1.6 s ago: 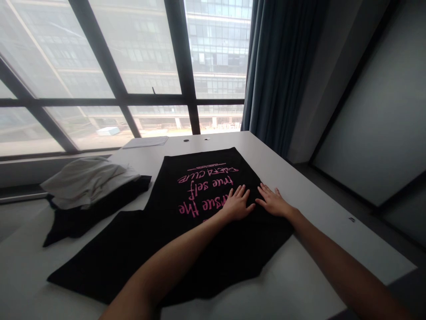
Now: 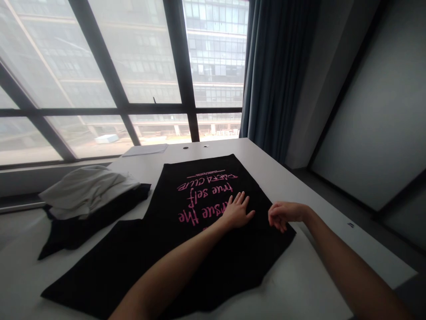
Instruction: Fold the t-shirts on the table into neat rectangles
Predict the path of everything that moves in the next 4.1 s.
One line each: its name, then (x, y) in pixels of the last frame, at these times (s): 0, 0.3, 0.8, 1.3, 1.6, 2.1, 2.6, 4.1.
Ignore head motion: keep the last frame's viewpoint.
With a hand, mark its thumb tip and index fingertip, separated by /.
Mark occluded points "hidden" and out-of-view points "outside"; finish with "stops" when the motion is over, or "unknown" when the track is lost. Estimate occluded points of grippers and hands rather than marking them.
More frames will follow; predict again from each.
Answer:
right hand: (268, 215)/(271, 226) (271, 218)/(275, 228) (265, 194)/(259, 196) (273, 183)/(263, 185) (275, 183)/(267, 181) (258, 200)/(257, 189) (259, 197)/(259, 186) (276, 183)/(272, 173)

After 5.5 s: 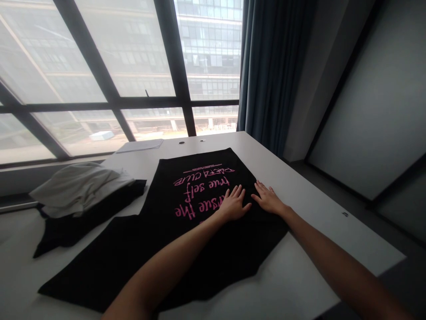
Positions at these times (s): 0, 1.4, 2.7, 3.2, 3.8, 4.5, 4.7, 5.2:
right hand: (252, 195)/(253, 183) (252, 195)/(253, 184) (253, 196)/(255, 185) (244, 190)/(246, 177) (167, 216)/(164, 205) (167, 225)/(166, 216) stops

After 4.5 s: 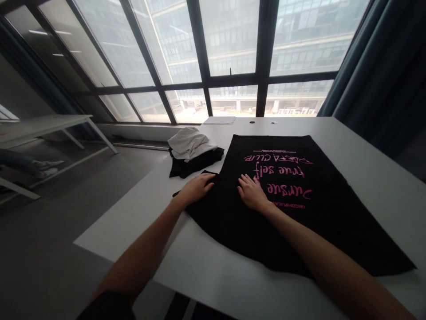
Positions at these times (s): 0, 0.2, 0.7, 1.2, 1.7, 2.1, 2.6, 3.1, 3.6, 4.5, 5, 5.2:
left hand: (219, 187)/(221, 178) (198, 183)/(201, 180) (189, 192)/(182, 192) (201, 173)/(198, 175) (227, 183)/(232, 182) (214, 180)/(221, 179) (220, 184)/(226, 179) (216, 179)/(220, 172) (222, 186)/(226, 178) (231, 190)/(233, 178) (237, 175)/(234, 175) (242, 175)/(238, 173)
right hand: (239, 188)/(238, 180) (237, 187)/(237, 180) (237, 187)/(238, 181) (238, 183)/(235, 178) (237, 182)/(234, 176) (242, 187)/(239, 170) (242, 185)/(238, 178) (244, 185)/(240, 186) (237, 193)/(234, 183) (236, 195)/(235, 183) (234, 196)/(233, 191) (234, 196)/(233, 191)

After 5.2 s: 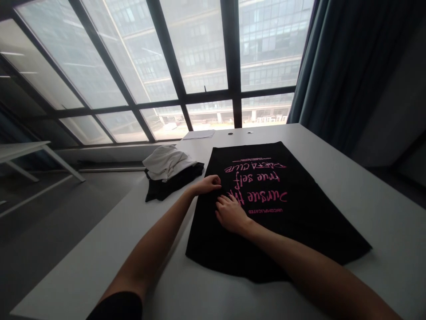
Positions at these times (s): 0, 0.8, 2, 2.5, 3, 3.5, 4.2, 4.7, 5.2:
left hand: (224, 187)/(221, 186) (222, 193)/(227, 185) (234, 196)/(228, 182) (236, 199)/(230, 185) unknown
right hand: (218, 210)/(217, 205) (218, 210)/(216, 206) (292, 192)/(293, 182) stops

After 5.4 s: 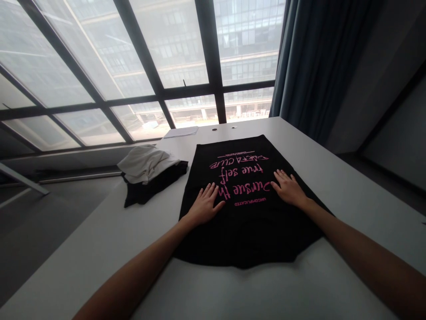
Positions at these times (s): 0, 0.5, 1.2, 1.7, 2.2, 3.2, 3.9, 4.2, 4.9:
right hand: (273, 181)/(274, 172) (279, 178)/(288, 171) (275, 180)/(278, 170) (274, 182)/(277, 173) (274, 182)/(277, 173) (275, 182)/(277, 174) (309, 160)/(306, 155) (299, 164)/(296, 154) (277, 184)/(277, 172)

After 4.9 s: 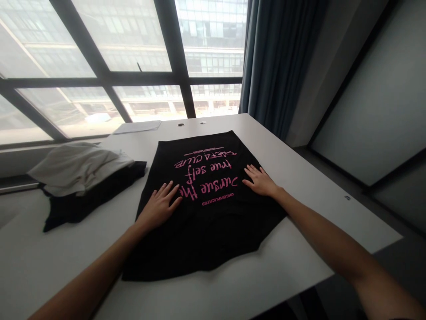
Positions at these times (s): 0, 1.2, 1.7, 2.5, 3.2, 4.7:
right hand: (243, 180)/(244, 168) (242, 181)/(242, 168) (242, 181)/(241, 171) (242, 181)/(241, 171) (242, 181)/(241, 171) (241, 188)/(236, 175)

